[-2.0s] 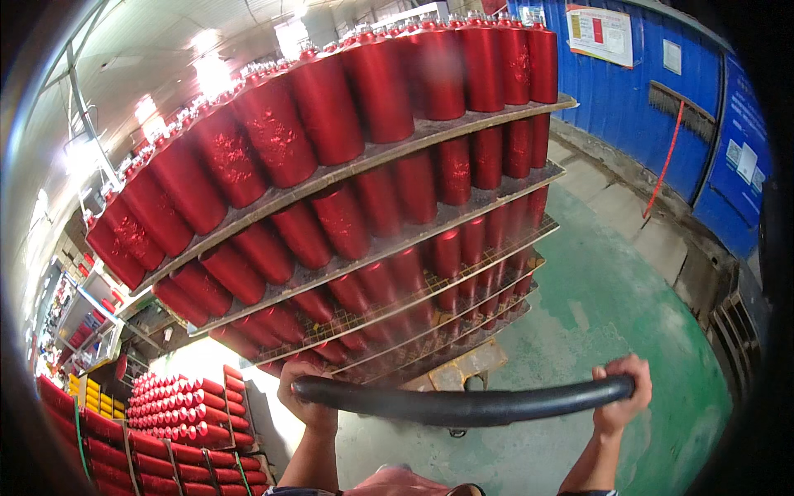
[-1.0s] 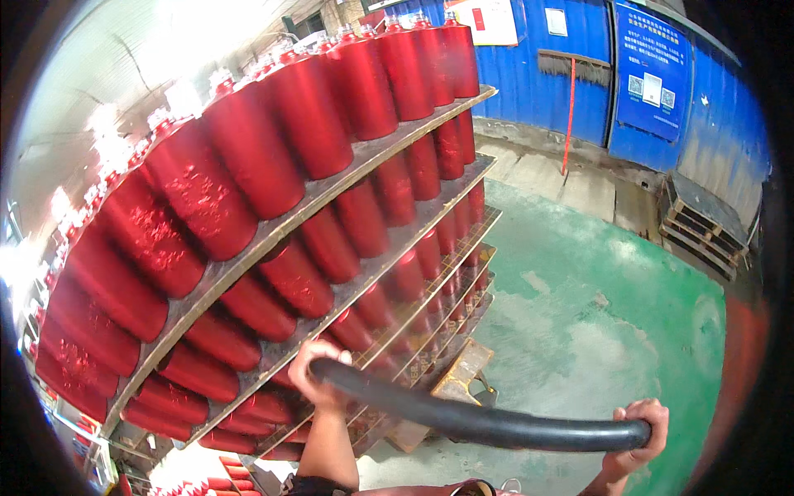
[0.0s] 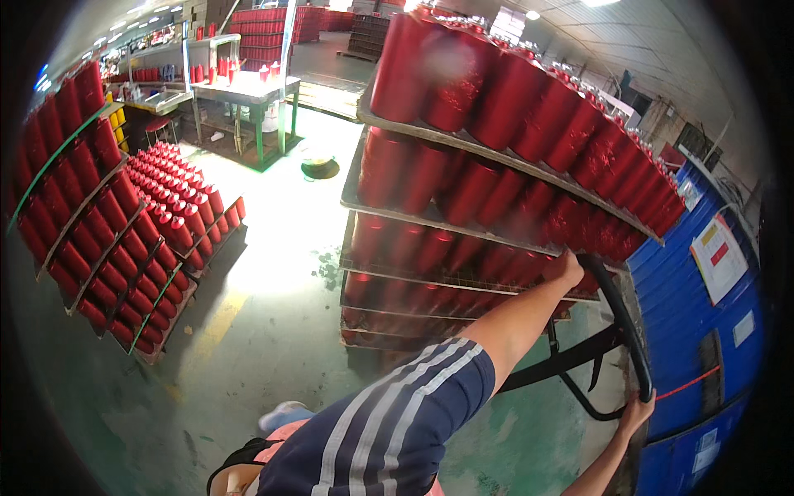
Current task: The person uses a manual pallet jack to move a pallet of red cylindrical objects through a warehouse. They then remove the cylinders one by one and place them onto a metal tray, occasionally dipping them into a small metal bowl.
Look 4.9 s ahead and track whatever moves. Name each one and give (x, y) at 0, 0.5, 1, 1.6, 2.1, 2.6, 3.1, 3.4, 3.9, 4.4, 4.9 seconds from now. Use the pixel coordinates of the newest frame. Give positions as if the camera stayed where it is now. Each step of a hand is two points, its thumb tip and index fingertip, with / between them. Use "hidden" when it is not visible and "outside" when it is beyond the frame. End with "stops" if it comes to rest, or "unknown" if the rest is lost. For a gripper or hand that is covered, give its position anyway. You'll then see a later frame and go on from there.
manual pallet jack with black handle: (546, 370) (569, 336) (585, 296) (601, 269) (601, 243) (595, 215) (589, 206) (587, 196) (588, 172) (581, 162) (575, 160)
pallet of stacked red bottles: (484, 198) (489, 187) (496, 171) (525, 176) (508, 161) (526, 156) (538, 148) (545, 138) (579, 130) (575, 125) (568, 119)
left hand: (569, 259)/(562, 250) (583, 236)/(570, 235) (581, 206)/(569, 204) (592, 205)/(587, 205) (581, 182)/(575, 185) (577, 171)/(573, 170) (580, 161)/(576, 159) (576, 158)/(572, 155) (571, 150)/(571, 148) (575, 157)/(575, 157) (580, 161)/(581, 161)
right hand: (640, 380)/(643, 379) (652, 343)/(654, 345) (652, 294)/(654, 293) (647, 264)/(649, 263) (639, 236)/(641, 233) (625, 206)/(626, 205) (614, 186)/(615, 185) (606, 177)/(608, 176) (590, 154)/(590, 152) (575, 138)/(573, 136) (564, 133)/(563, 130)

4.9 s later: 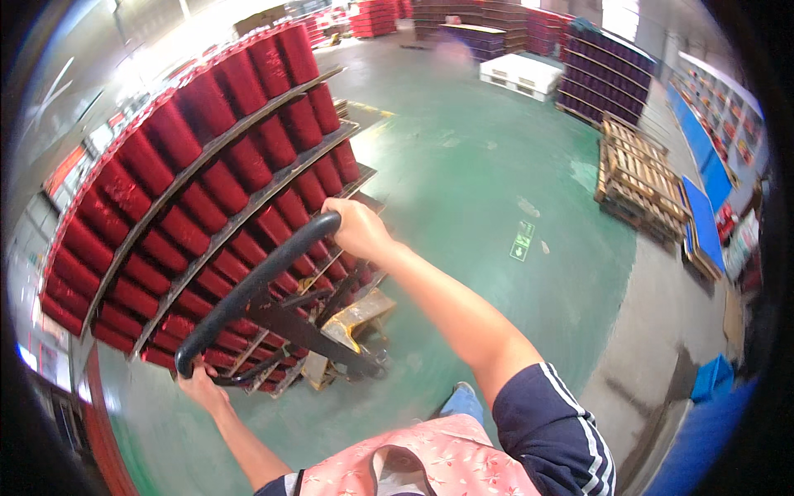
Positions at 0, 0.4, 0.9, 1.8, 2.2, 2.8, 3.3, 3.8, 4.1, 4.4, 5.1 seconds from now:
manual pallet jack with black handle: (316, 341) (350, 328) (352, 314) (333, 310) (322, 337) (311, 329) (301, 326) stops
pallet of stacked red bottles: (211, 211) (244, 216) (261, 192) (218, 238) (189, 248) (222, 227) (242, 180) (230, 189) (216, 201) (203, 200) (198, 202)
left hand: (195, 351)/(195, 354) (246, 377)/(247, 383) (277, 370)/(274, 378) (268, 349)/(262, 360) (230, 368)/(222, 374) (221, 390)/(214, 391) (211, 398)/(213, 400) (214, 401)/(208, 400) (224, 394)/(210, 389) (225, 390)/(214, 389) (231, 397)/(220, 399)
right hand: (336, 226)/(330, 218) (327, 206)/(326, 197) (294, 203)/(301, 191) (308, 192)/(303, 178) (321, 217)/(323, 198) (315, 233)/(313, 211) (302, 246)/(305, 224) (301, 246)/(304, 221) (313, 239)/(313, 216) (316, 238)/(316, 214) (322, 243)/(322, 218)

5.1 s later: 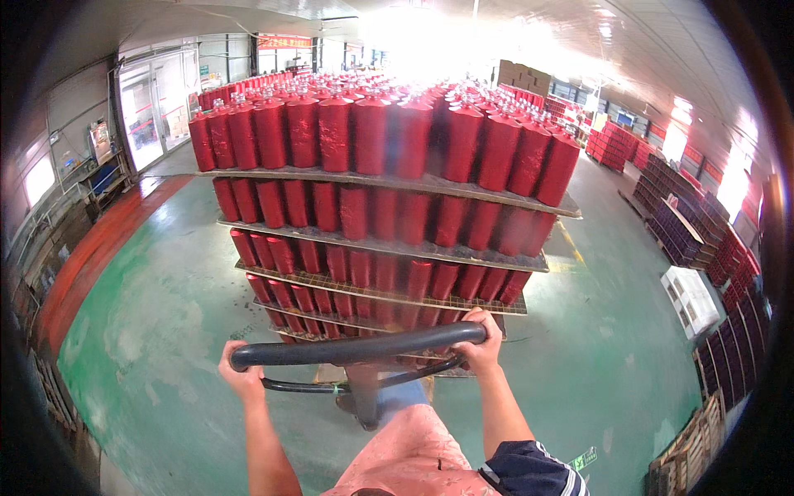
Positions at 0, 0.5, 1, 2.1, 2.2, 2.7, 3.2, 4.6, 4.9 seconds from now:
manual pallet jack with black handle: (363, 388) (372, 387) (342, 399) (298, 351) (298, 351) hidden hidden hidden hidden
pallet of stacked red bottles: (385, 213) (393, 211) (383, 148) stops
red metallic bottle: hidden hidden hidden hidden hidden hidden (278, 174) (285, 166) (305, 144)
red metallic bottle: hidden hidden hidden hidden hidden hidden (286, 173) (304, 163) (326, 148)
left hand: (255, 357)/(246, 350) (252, 376)/(243, 367) (198, 387)/(207, 355) (143, 328)/(141, 330) (150, 303)/(148, 306) (215, 197)/(217, 196) (267, 183)/(273, 178) (278, 172)/(284, 167) (300, 148)/(305, 145)
right hand: (445, 343)/(465, 325) (450, 354)/(464, 328) (516, 373)/(525, 359) (208, 261)/(212, 259) (217, 263)/(222, 263) (261, 240)/(267, 240) (273, 184)/(278, 179) (301, 172)/(305, 167) (326, 155)/(332, 152)

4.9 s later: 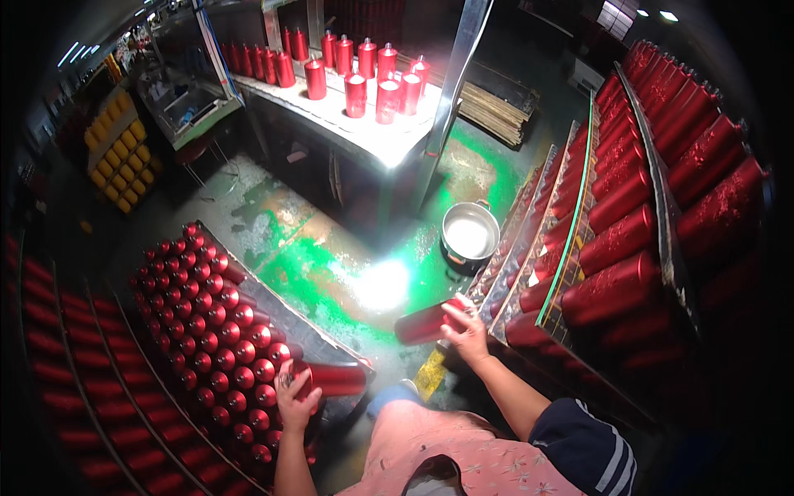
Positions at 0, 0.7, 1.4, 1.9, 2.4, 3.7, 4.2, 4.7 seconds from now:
red metallic bottle: (326, 378) (424, 150) (500, 129) (513, 127) (517, 122) (524, 115) (529, 117) (488, 101)
red metallic bottle: (432, 322) (490, 192) (550, 162) (552, 153) (551, 161) (551, 163) (555, 168) (544, 205)
left hand: (320, 393)/(309, 373) (408, 111)/(424, 126) (499, 136)/(510, 149) (511, 135)/(521, 153) (517, 128)/(525, 145) (524, 122)/(532, 138) (528, 125)/(535, 143) (493, 109)/(503, 123)
right hand: (442, 329)/(444, 308) (523, 216)/(522, 213) (549, 175)/(534, 158) (556, 169)/(540, 149) (561, 172)/(549, 155) (558, 164)/(552, 154) (557, 167)/(550, 156) (547, 209)/(546, 197)

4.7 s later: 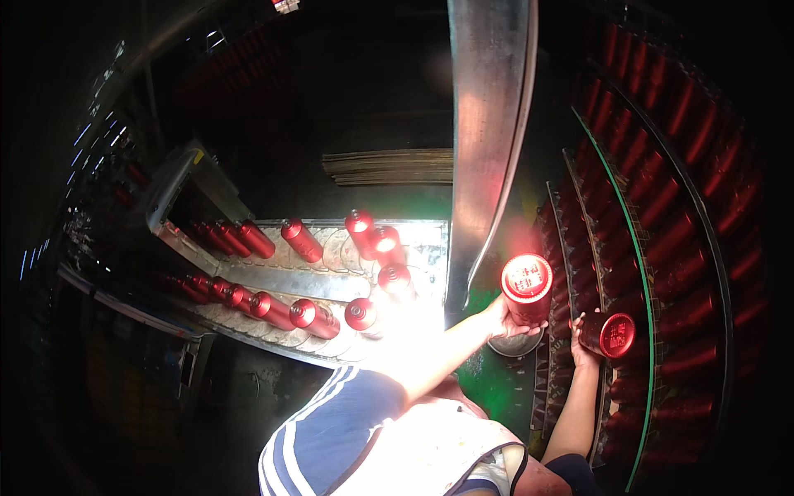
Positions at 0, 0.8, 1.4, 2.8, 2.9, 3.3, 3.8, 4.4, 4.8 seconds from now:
red metallic bottle: (527, 289) (185, 239) (229, 222) hidden hidden hidden hidden hidden hidden
red metallic bottle: (605, 335) (499, 345) (230, 204) hidden hidden hidden hidden hidden hidden
left hand: (529, 279)/(550, 299) (163, 221)/(164, 213) (237, 218)/(230, 205) (206, 301)/(206, 300) (203, 342)/(202, 342) (203, 378)/(189, 378) (205, 367)/(193, 360) (204, 368)/(197, 366) (234, 350)/(234, 347)
right hand: (606, 328)/(600, 312) (528, 312)/(507, 297) (237, 201)/(236, 184) (255, 265)/(251, 255) (247, 275)/(243, 267) (243, 316)/(237, 310) (222, 316)/(219, 310) (269, 341)/(269, 332) (318, 345)/(318, 331)

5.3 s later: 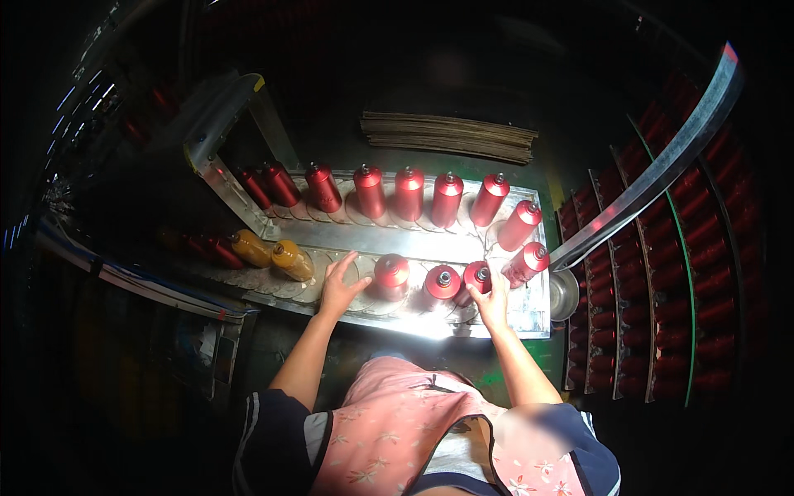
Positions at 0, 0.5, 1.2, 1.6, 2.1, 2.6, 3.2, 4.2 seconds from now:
red metallic bottle: hidden hidden hidden hidden hidden (403, 479) (401, 475) (490, 449)
red metallic bottle: hidden hidden hidden hidden hidden (377, 476) (370, 472) (422, 493)
left hand: (368, 282)/(356, 255) (432, 288)/(434, 266) (307, 247)/(300, 237) (342, 218)/(335, 208) (535, 416)/(534, 419) (434, 468)/(438, 477) (390, 478)/(393, 484) (493, 447)/(508, 450)
right hand: (470, 287)/(491, 262) (520, 265)/(526, 259) (531, 319)/(540, 311) (548, 409)/(557, 404) (450, 483)/(457, 486) (372, 460)/(381, 475) (373, 457)/(381, 468) (408, 494)/outside

